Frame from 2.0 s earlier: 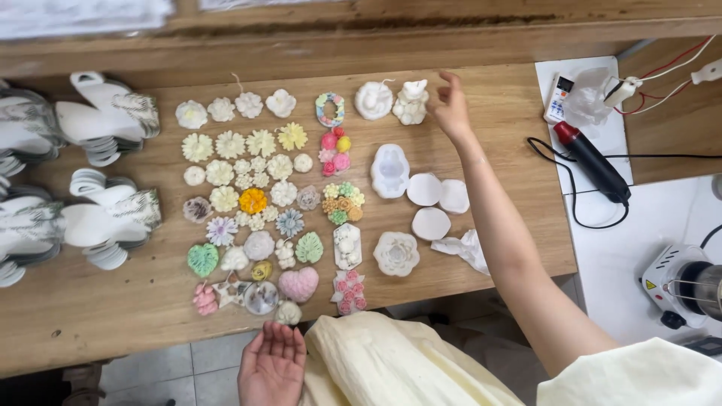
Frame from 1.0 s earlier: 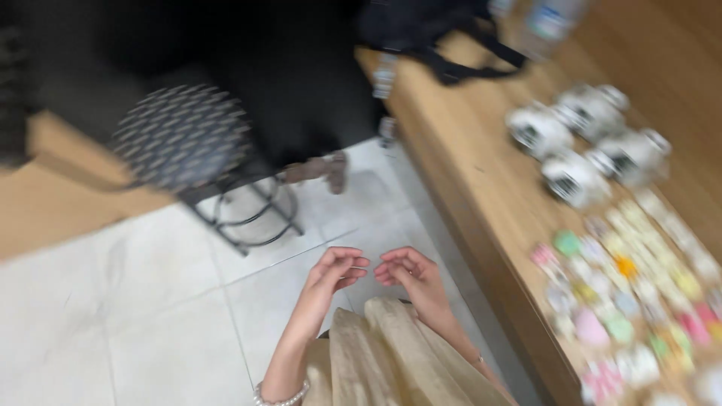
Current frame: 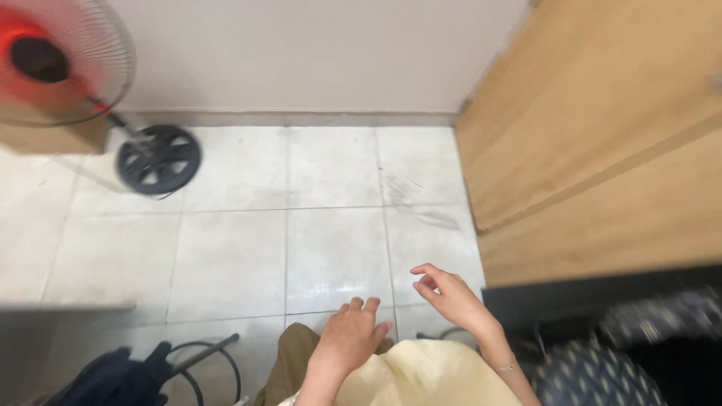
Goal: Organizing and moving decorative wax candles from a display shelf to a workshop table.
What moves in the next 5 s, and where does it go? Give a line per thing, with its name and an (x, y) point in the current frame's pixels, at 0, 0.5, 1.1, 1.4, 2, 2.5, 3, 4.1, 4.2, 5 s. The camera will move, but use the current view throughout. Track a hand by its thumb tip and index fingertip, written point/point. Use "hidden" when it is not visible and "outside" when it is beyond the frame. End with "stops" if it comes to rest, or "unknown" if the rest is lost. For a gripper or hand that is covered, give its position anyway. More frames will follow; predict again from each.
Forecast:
left hand: (386, 322)/(372, 301) (258, 225)/(236, 210) (99, 173)/(67, 177) (17, 128)/outside outside outside outside outside outside outside
right hand: (414, 285)/(411, 274) (267, 223)/(263, 208) (85, 142)/(79, 140) outside outside outside outside outside outside outside

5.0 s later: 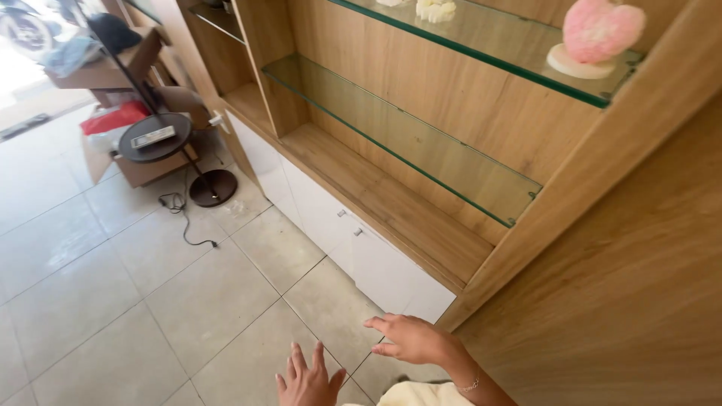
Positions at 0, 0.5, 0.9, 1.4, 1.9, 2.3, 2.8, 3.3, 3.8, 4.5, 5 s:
white cat figurine candle on a round base: hidden outside outside outside outside outside outside (296, 75) (307, 241) outside outside
left hand: (349, 372)/(319, 342) (308, 263)/(295, 238) (292, 179)/(295, 158) (272, 98)/(283, 96) (266, 82)/(277, 85) (266, 83)/(277, 89) (259, 74)/(270, 76) (310, 81)/(324, 107) (326, 215)/(326, 245) outside outside
right hand: (374, 354)/(368, 326) (305, 234)/(307, 221) (280, 141)/(285, 133) (260, 43)/(264, 26) outside outside outside (286, 46)/(318, 55) (294, 248)/(325, 230) outside outside

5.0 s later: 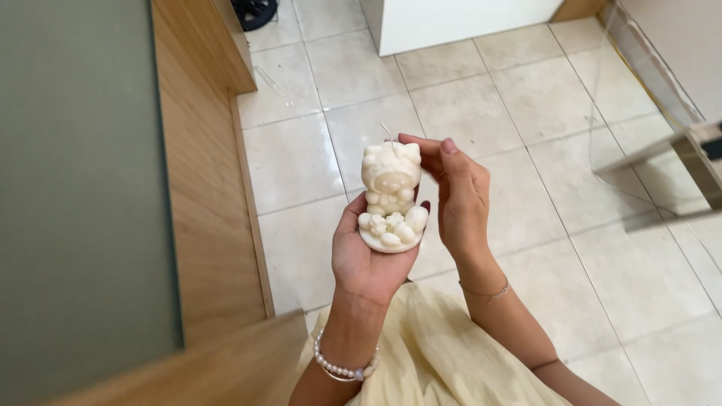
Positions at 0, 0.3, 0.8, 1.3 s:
white cat figurine candle on a round base: (391, 196) (373, 58) outside outside
left hand: (364, 196)/(384, 170) (351, 47)/(371, 27) outside outside
right hand: (452, 143)/(408, 142) outside outside outside

